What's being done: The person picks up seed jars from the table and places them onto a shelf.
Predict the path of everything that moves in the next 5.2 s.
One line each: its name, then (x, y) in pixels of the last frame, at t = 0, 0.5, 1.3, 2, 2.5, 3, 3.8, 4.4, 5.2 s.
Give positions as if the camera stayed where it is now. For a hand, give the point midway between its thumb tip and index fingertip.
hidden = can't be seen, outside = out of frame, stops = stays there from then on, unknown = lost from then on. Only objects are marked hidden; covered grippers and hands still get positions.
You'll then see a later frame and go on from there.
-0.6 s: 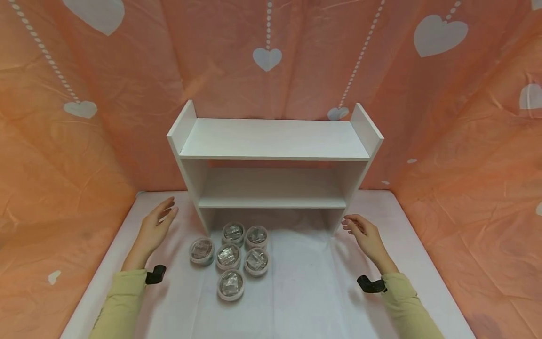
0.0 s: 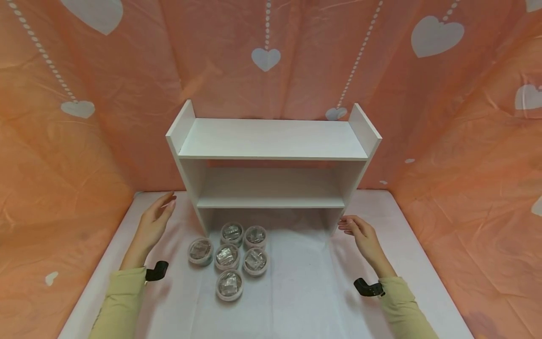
clear plastic seed jar with red label: (255, 238) (255, 238) (255, 238) (255, 238) (255, 238) (255, 238) (255, 237) (255, 238) (272, 241)
left hand: (171, 197) (171, 192) (179, 187) (185, 186) stops
right hand: (341, 220) (327, 222) (300, 227) (277, 225) (268, 227) (260, 230) (256, 236) (256, 236) (271, 238)

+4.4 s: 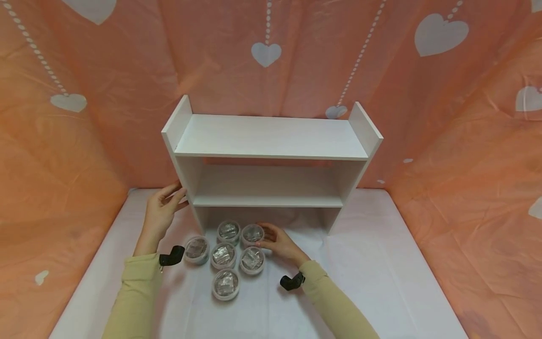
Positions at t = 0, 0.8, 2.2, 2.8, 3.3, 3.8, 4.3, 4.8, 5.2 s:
clear plastic seed jar with red label: (252, 236) (270, 240) (290, 227) (286, 215) (280, 197) (267, 170) (252, 142) (238, 129) (230, 127)
right hand: (253, 234) (269, 237) (290, 224) (286, 211) (280, 193) (269, 165) (253, 132) (239, 117) (229, 115)

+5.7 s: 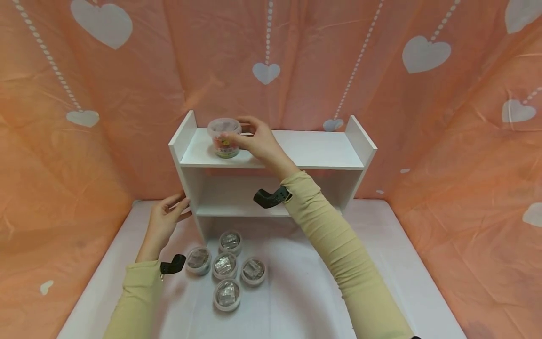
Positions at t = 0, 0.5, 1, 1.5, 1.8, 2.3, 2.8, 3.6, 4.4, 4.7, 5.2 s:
right hand: (225, 126) (222, 125) (228, 125) (246, 128) (256, 130) (268, 150) (271, 175) (274, 208) (267, 235) (267, 242) (262, 248)

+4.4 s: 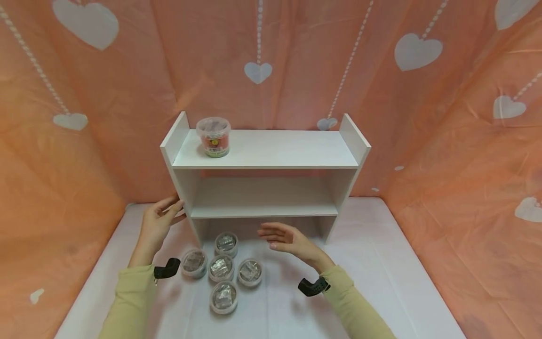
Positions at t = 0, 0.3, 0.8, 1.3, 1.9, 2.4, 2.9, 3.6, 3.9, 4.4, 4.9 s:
clear plastic seed jar with red label: (250, 273) (250, 273) (250, 273) (250, 273) (250, 273) (250, 272) (251, 273) (255, 266) (260, 253) (275, 224) (279, 210)
right hand: (262, 236) (263, 243) (258, 250) (255, 256) (249, 265) (246, 270) (247, 272) (251, 264) (257, 251) (273, 221) (276, 205)

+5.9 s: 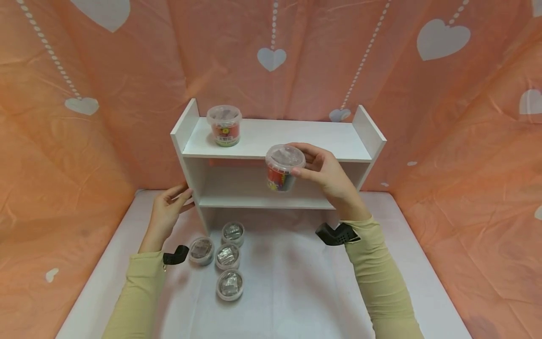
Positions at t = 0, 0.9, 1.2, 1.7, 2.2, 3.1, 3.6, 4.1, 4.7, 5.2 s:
clear plastic seed jar with red label: (285, 168) (287, 135) (284, 131) (280, 129) (276, 128) stops
right hand: (283, 157) (285, 124) (282, 122) (285, 120) (284, 118) (298, 117) (299, 118) (298, 136) (285, 174) (265, 207)

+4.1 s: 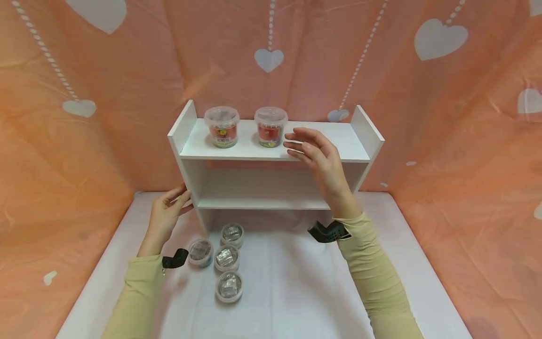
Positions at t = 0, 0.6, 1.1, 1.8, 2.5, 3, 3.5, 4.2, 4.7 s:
clear plastic seed jar with red label: (229, 287) (229, 287) (229, 287) (229, 287) (229, 287) (229, 287) (228, 286) (229, 286) (238, 280)
right hand: (295, 137) (283, 175) (264, 208) (247, 247) (239, 269) (235, 279) (232, 284) (229, 285) (237, 280)

